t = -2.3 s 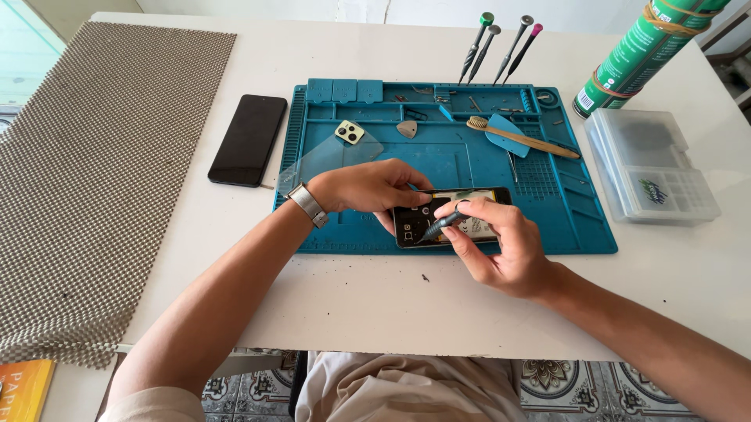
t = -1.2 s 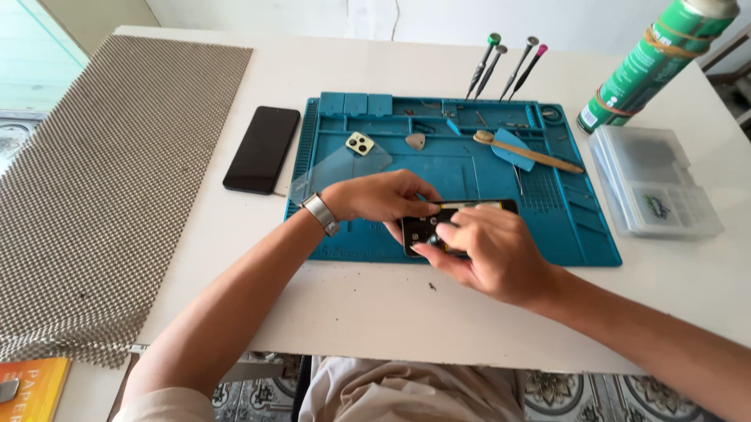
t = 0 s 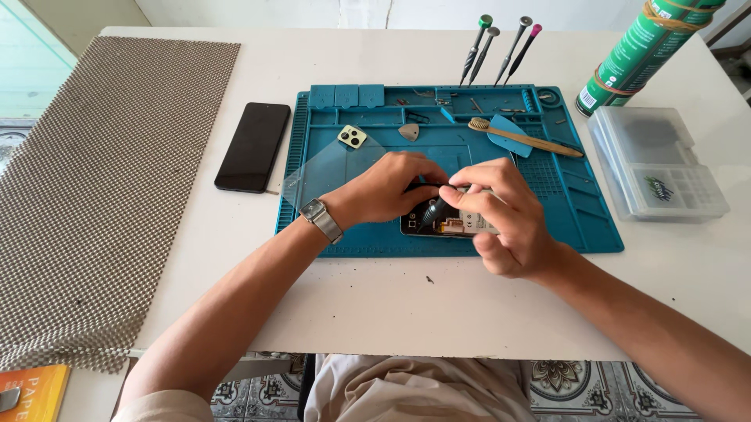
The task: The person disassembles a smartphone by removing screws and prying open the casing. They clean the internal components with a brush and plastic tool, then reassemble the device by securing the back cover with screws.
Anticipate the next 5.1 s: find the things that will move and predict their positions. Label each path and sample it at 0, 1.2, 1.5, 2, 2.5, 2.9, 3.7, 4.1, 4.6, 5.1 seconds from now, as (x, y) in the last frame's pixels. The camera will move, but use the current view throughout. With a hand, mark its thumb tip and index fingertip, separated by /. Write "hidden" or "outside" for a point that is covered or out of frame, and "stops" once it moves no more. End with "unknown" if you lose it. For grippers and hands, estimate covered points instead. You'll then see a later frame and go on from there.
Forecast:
dark grey precision screwdriver: (434, 211) (428, 211) (422, 212) (422, 212) (429, 207) (427, 209) (431, 207) (431, 205) (430, 204) (434, 195)
left hand: (436, 190)/(444, 183) (399, 151)/(431, 179) (413, 150)/(437, 171) (420, 164)/(433, 199) (407, 143)/(422, 179) (413, 156)/(436, 169) (382, 131)/(433, 152) (407, 165)/(431, 201) (409, 157)/(412, 189) (440, 206)/(426, 216)
right hand: (476, 236)/(448, 198) (483, 238)/(434, 189) (477, 242)/(430, 196) (472, 240)/(430, 194) (471, 226)/(440, 180) (466, 230)/(439, 184) (464, 231)/(437, 187) (467, 222)/(441, 182) stops

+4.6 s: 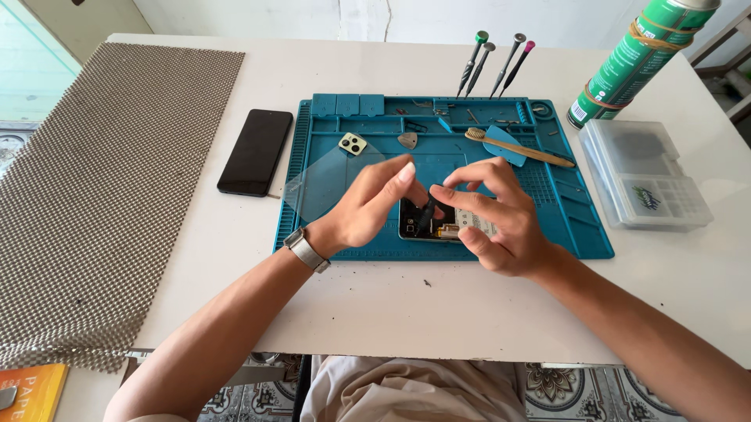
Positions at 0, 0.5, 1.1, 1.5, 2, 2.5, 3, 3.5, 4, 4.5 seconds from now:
dark grey precision screwdriver: (427, 212) (431, 203) (428, 212) (430, 209) (430, 209) (436, 209) (452, 198) (457, 189) (455, 177) (433, 174)
left hand: (407, 166)/(410, 197) (437, 215)/(423, 223) (440, 240)/(422, 199) (436, 241)/(413, 212) (439, 229)/(422, 214) (412, 216)/(404, 221) (414, 238)/(406, 229) (354, 202)/(351, 202) (390, 222)/(383, 196) (411, 249)/(373, 209)
right hand: (461, 231)/(437, 192) (458, 231)/(439, 189) (456, 237)/(437, 197) (464, 223)/(443, 188) (456, 230)/(440, 194) (431, 228)/(449, 196) (445, 215)/(474, 187) (449, 202)/(477, 176) (447, 188)/(474, 161) (428, 191)/(447, 163)

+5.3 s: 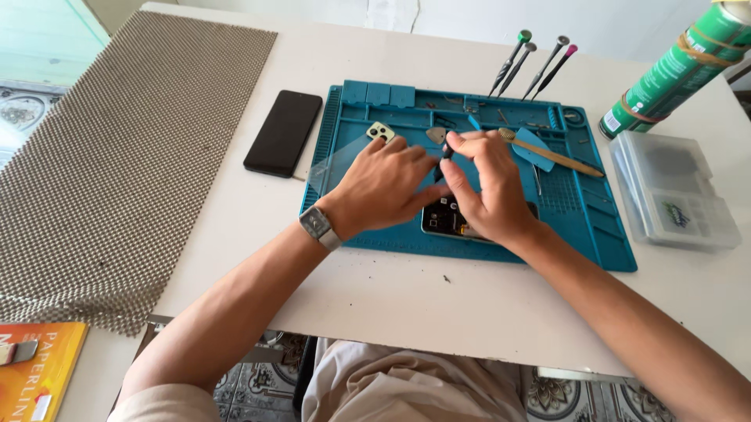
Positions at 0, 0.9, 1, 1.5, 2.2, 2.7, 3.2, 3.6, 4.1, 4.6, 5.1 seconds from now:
left hand: (447, 194)/(428, 167) (444, 182)/(418, 179) (442, 179)/(419, 173) (429, 139)/(417, 170) (434, 151)/(442, 165) (428, 144)/(439, 164) (452, 192)/(430, 155) (453, 193)/(428, 158) (428, 140)/(419, 175) (422, 135)/(435, 153) (452, 196)/(445, 155)
right hand: (440, 169)/(447, 146) (447, 179)/(448, 153) (447, 179)/(449, 153) (445, 183)/(449, 156) (452, 180)/(456, 157) (448, 184)/(452, 158) (451, 181)/(454, 155) (452, 180)/(454, 156) (451, 185)/(451, 161) (448, 187)/(449, 163) (456, 180)/(460, 157)

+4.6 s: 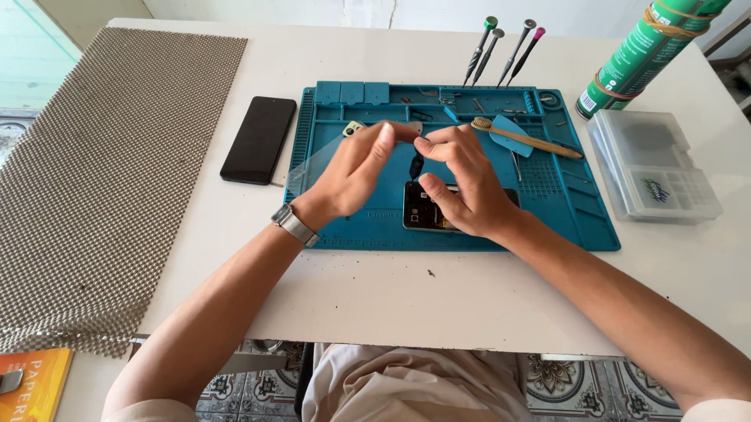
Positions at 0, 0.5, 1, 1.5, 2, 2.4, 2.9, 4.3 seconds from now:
dark grey precision screwdriver: (417, 164) (421, 162) (420, 162) (421, 163) (420, 162) (420, 162) (420, 163) (439, 153)
left hand: (389, 129)/(408, 146) (425, 189)/(418, 148) (431, 200)/(416, 150) (430, 201)/(414, 152) (430, 201)/(416, 150) (431, 202)/(415, 150) (431, 202)/(416, 149) (399, 160)/(408, 152)
right hand: (421, 179)/(420, 156) (428, 172)/(431, 149) (428, 174)/(428, 148) (427, 174)/(428, 151) (427, 176)/(428, 150) (426, 175)/(429, 151) (427, 175)/(429, 150) (434, 161)/(454, 131)

